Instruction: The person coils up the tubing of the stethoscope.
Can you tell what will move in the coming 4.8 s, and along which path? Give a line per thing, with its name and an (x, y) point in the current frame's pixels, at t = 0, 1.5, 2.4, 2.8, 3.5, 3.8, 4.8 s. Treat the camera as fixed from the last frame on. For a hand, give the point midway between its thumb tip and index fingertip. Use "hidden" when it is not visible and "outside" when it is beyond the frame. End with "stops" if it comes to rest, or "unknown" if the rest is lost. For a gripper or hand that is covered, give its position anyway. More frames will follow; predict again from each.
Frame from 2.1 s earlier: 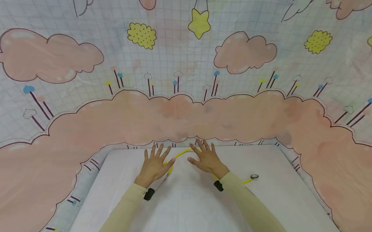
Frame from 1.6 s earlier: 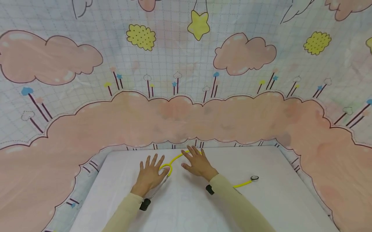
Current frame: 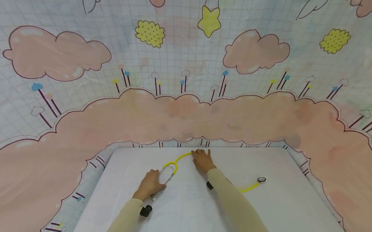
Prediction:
yellow stethoscope: (187, 155) (195, 150) (196, 138) (197, 141) (197, 155) stops
left hand: (158, 179) (167, 167) (167, 157) (173, 156) (179, 159) (181, 161) (181, 164)
right hand: (188, 155) (202, 151) (207, 152) (199, 161) (192, 177) (194, 180) (197, 166)

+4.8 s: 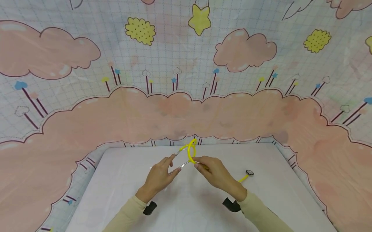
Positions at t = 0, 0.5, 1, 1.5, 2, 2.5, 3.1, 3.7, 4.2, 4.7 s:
yellow stethoscope: (191, 151) (190, 151) (190, 154) (190, 157) (190, 160) (185, 161) (185, 162) (195, 174) (195, 177) (193, 165)
left hand: (174, 162) (179, 161) (179, 162) (181, 164) (180, 165) (175, 165) (174, 166) (181, 177) (183, 181) (181, 170)
right hand: (190, 163) (187, 166) (188, 171) (185, 177) (186, 179) (195, 178) (201, 175) (201, 168) (197, 163) (190, 155)

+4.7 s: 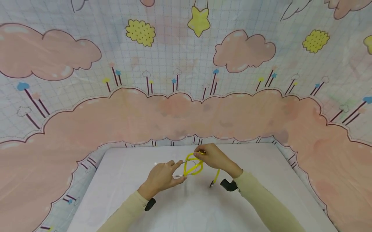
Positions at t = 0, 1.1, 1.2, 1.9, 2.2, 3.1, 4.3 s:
yellow stethoscope: (192, 165) (187, 149) (186, 148) (186, 147) (187, 150) (189, 154) (196, 172)
left hand: (181, 170) (175, 152) (175, 151) (175, 152) (177, 155) (178, 160) (186, 178)
right hand: (190, 155) (184, 158) (184, 162) (186, 172) (187, 175) (194, 169) (195, 161)

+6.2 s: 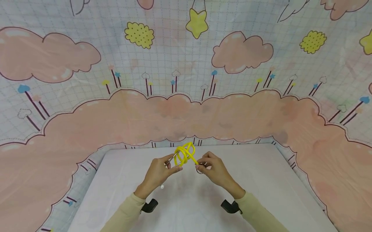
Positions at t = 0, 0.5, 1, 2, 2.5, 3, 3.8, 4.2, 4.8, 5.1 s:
yellow stethoscope: (185, 155) (188, 155) (189, 156) (194, 161) (194, 161) (195, 161) (194, 163) (197, 161) stops
left hand: (175, 161) (178, 162) (181, 164) (184, 167) (184, 167) (185, 166) (184, 167) (186, 167) stops
right hand: (192, 166) (194, 165) (194, 161) (198, 154) (199, 154) (201, 152) (199, 154) (202, 152) (201, 155) (202, 156)

